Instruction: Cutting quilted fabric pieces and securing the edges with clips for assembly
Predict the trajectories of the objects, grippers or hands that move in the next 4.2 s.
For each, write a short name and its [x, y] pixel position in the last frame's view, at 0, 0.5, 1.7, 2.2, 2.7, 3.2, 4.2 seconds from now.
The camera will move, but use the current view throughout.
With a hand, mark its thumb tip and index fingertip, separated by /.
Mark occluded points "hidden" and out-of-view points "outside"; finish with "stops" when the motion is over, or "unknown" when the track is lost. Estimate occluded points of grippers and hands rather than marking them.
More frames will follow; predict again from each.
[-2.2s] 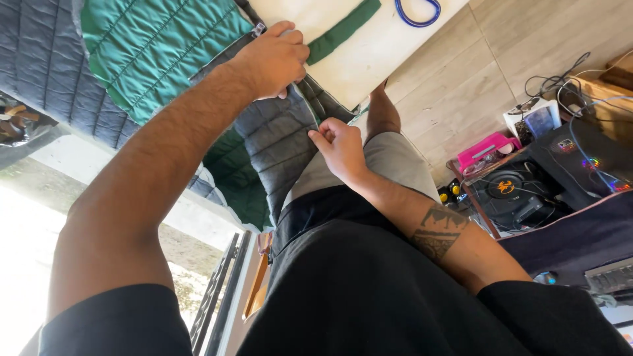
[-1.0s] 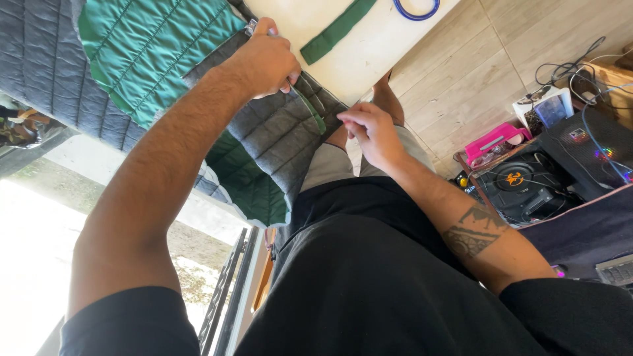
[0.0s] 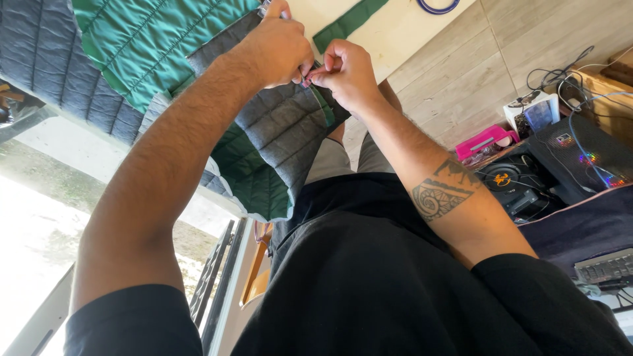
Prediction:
dark gray quilted fabric piece with green lining: [282, 124] [272, 111] [267, 123] [266, 123] [265, 128] [265, 127] [250, 125]
pink sewing clip: [306, 82] [291, 65] hidden hidden hidden hidden hidden
blue sewing clip: hidden hidden hidden hidden hidden [296, 76] [273, 76]
left hand: [293, 75]/[298, 84] [284, 65]/[285, 63] [281, 89]/[272, 87] [276, 77]/[277, 90] [276, 79]/[278, 88] [275, 79]/[275, 90] [261, 76]/[257, 85]
right hand: [315, 81]/[328, 71] [321, 108]/[323, 105] [301, 110]/[312, 110] [341, 12]/[336, 4] unknown

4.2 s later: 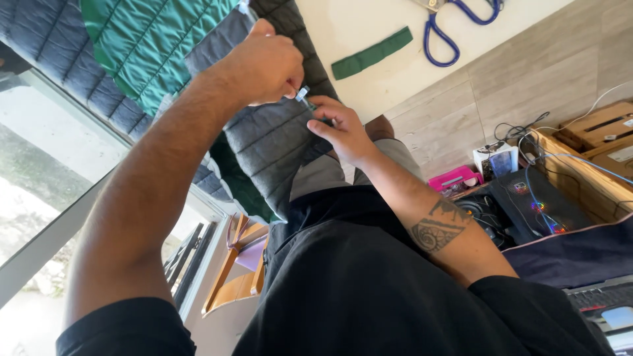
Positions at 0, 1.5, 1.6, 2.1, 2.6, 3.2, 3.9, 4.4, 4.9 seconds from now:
dark gray quilted fabric piece with green lining: [272, 133] [180, 269] [192, 252] [186, 284] [174, 307] [177, 327] [175, 333] outside outside
red sewing clip: hidden hidden hidden hidden [220, 151] [177, 291] hidden hidden hidden
left hand: [289, 92]/[284, 98] [140, 270]/[148, 267] [148, 262]/[157, 260] [157, 280]/[157, 275] [157, 307]/[163, 295] [165, 312]/[155, 311] [155, 315]/[134, 312] outside outside
right hand: [308, 122]/[308, 129] [353, 16]/[351, 7] outside outside [214, 148]/[217, 124] [177, 292]/[166, 269] [140, 316]/[139, 296] outside outside

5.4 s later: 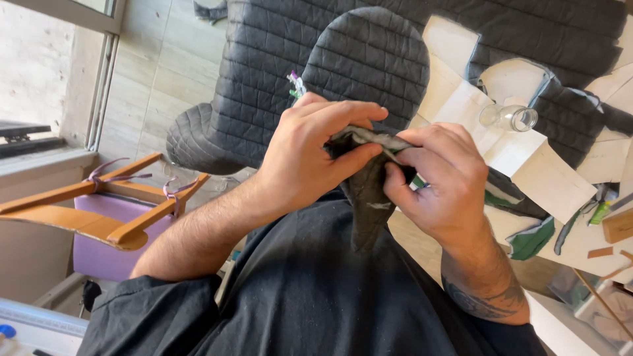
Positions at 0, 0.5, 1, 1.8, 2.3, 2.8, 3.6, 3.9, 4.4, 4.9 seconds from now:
dark gray quilted fabric piece with green lining: [368, 183] [372, 176] [373, 184] [370, 171] [368, 157] [365, 165] [371, 166] [379, 168] [378, 163] [363, 153]
pink sewing clip: hidden hidden hidden [312, 113] [320, 107] hidden hidden hidden [338, 98] [320, 100]
blue sewing clip: hidden hidden hidden [309, 121] [316, 117] hidden hidden hidden [334, 109] [317, 113]
red sewing clip: hidden [327, 140] hidden hidden [320, 134] hidden hidden hidden [333, 117] [322, 136]
left hand: [377, 149]/[382, 115] [358, 140]/[379, 144] [357, 149]/[373, 151] [359, 144]/[356, 156] [360, 161]/[353, 180] [353, 165]/[333, 147] [358, 144]/[350, 163] [354, 147]/[346, 165] [355, 149]/[350, 162] [343, 177]/[345, 180]
right hand: [395, 157]/[396, 159] [396, 157]/[401, 167] [390, 153]/[392, 168] [376, 155]/[382, 160] [372, 158]/[374, 147] [373, 161]/[375, 162] [381, 159]/[381, 161] [382, 159]/[382, 159] [384, 155]/[384, 161] [381, 155]/[379, 148]

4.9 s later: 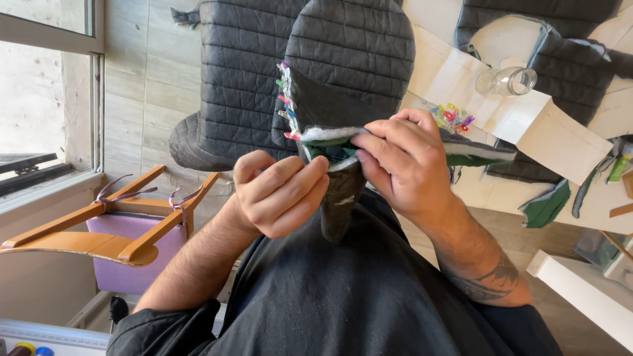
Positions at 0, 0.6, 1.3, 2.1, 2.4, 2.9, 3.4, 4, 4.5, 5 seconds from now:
dark gray quilted fabric piece with green lining: [338, 148] [329, 154] [327, 167] [319, 170] [306, 179] [312, 180] [311, 177] [310, 177] [307, 171] [311, 164]
pink sewing clip: [283, 99] [274, 119] hidden hidden hidden hidden hidden hidden hidden hidden
blue sewing clip: [283, 114] [279, 127] hidden hidden hidden hidden hidden hidden hidden hidden
left hand: [317, 179]/[322, 180] [317, 179]/[322, 179] [317, 130]/[325, 138] [300, 169]/[297, 184] [285, 160]/[298, 163] [292, 130]/[296, 150] [300, 134]/[297, 144] [313, 140]/[301, 117] [306, 133]/[300, 140] [286, 120]/[271, 138]
right hand: [359, 147]/[356, 140] [337, 147]/[341, 148] [347, 143]/[343, 138] [326, 145]/[316, 139] [316, 132]/[316, 137] [344, 138]/[328, 147] [323, 140]/[322, 139] [325, 136]/[324, 135] [330, 146]/[343, 148] [354, 157]/[366, 156]

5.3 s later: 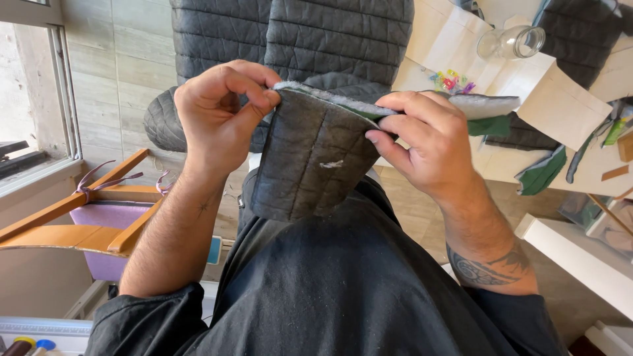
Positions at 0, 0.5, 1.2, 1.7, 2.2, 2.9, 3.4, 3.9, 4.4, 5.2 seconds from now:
dark gray quilted fabric piece with green lining: [316, 146] [308, 138] [300, 134] [314, 133] [319, 132] [319, 130] [322, 126] [352, 129] [331, 125] [320, 128]
left hand: [278, 90]/[261, 109] [270, 97]/[282, 102] [287, 109]/[279, 75] [290, 99]/[289, 81] [298, 94]/[294, 76] [304, 101]/[294, 89] [312, 98]/[304, 87] [314, 95]/[303, 84] [302, 88]/[286, 77] [285, 92]/[303, 77]
right hand: [370, 129]/[383, 129] [352, 121]/[365, 129] [341, 119]/[354, 127] [365, 139]/[380, 139] [370, 140]/[388, 138] [365, 104]/[372, 95] [365, 132]/[368, 111] [401, 121]/[418, 111] [391, 126]/[403, 121] [371, 131]/[382, 138]

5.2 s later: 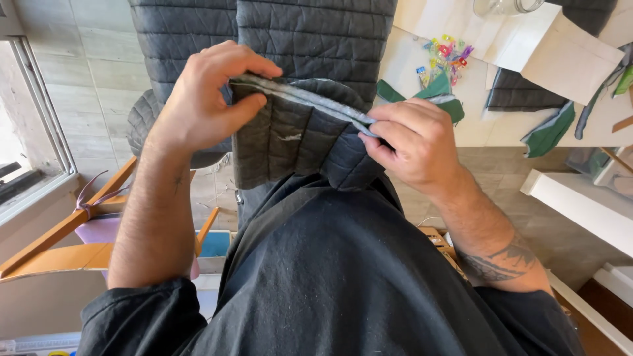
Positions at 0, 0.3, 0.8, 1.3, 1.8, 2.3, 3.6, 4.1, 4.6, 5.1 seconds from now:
dark gray quilted fabric piece with green lining: [305, 131] [317, 135] [328, 134] [356, 134] [366, 134] [344, 139] [302, 174] [294, 167] [343, 151] [347, 139]
red sewing clip: hidden [228, 65] [237, 71] [251, 91] [261, 96] [237, 102] hidden hidden hidden hidden
yellow sewing clip: hidden hidden hidden hidden hidden hidden [336, 139] [345, 139] [354, 139] [366, 128]
left hand: [260, 96]/[277, 76] [319, 115]/[318, 87] [323, 115]/[319, 106] [325, 119]/[320, 125] [344, 124]/[337, 127] [334, 130]/[318, 128] [305, 161]/[296, 126] [281, 147]/[285, 123] [291, 142]/[296, 139] [306, 136]/[310, 133]
right hand: [360, 126]/[374, 133] [353, 126]/[368, 131] [362, 129]/[376, 130] [452, 78]/[450, 73] [420, 82]/[423, 86] [472, 66]/[473, 57] [328, 149]/[329, 135] [323, 145]/[329, 145] [455, 55]/[450, 45] [426, 34]/[427, 39]

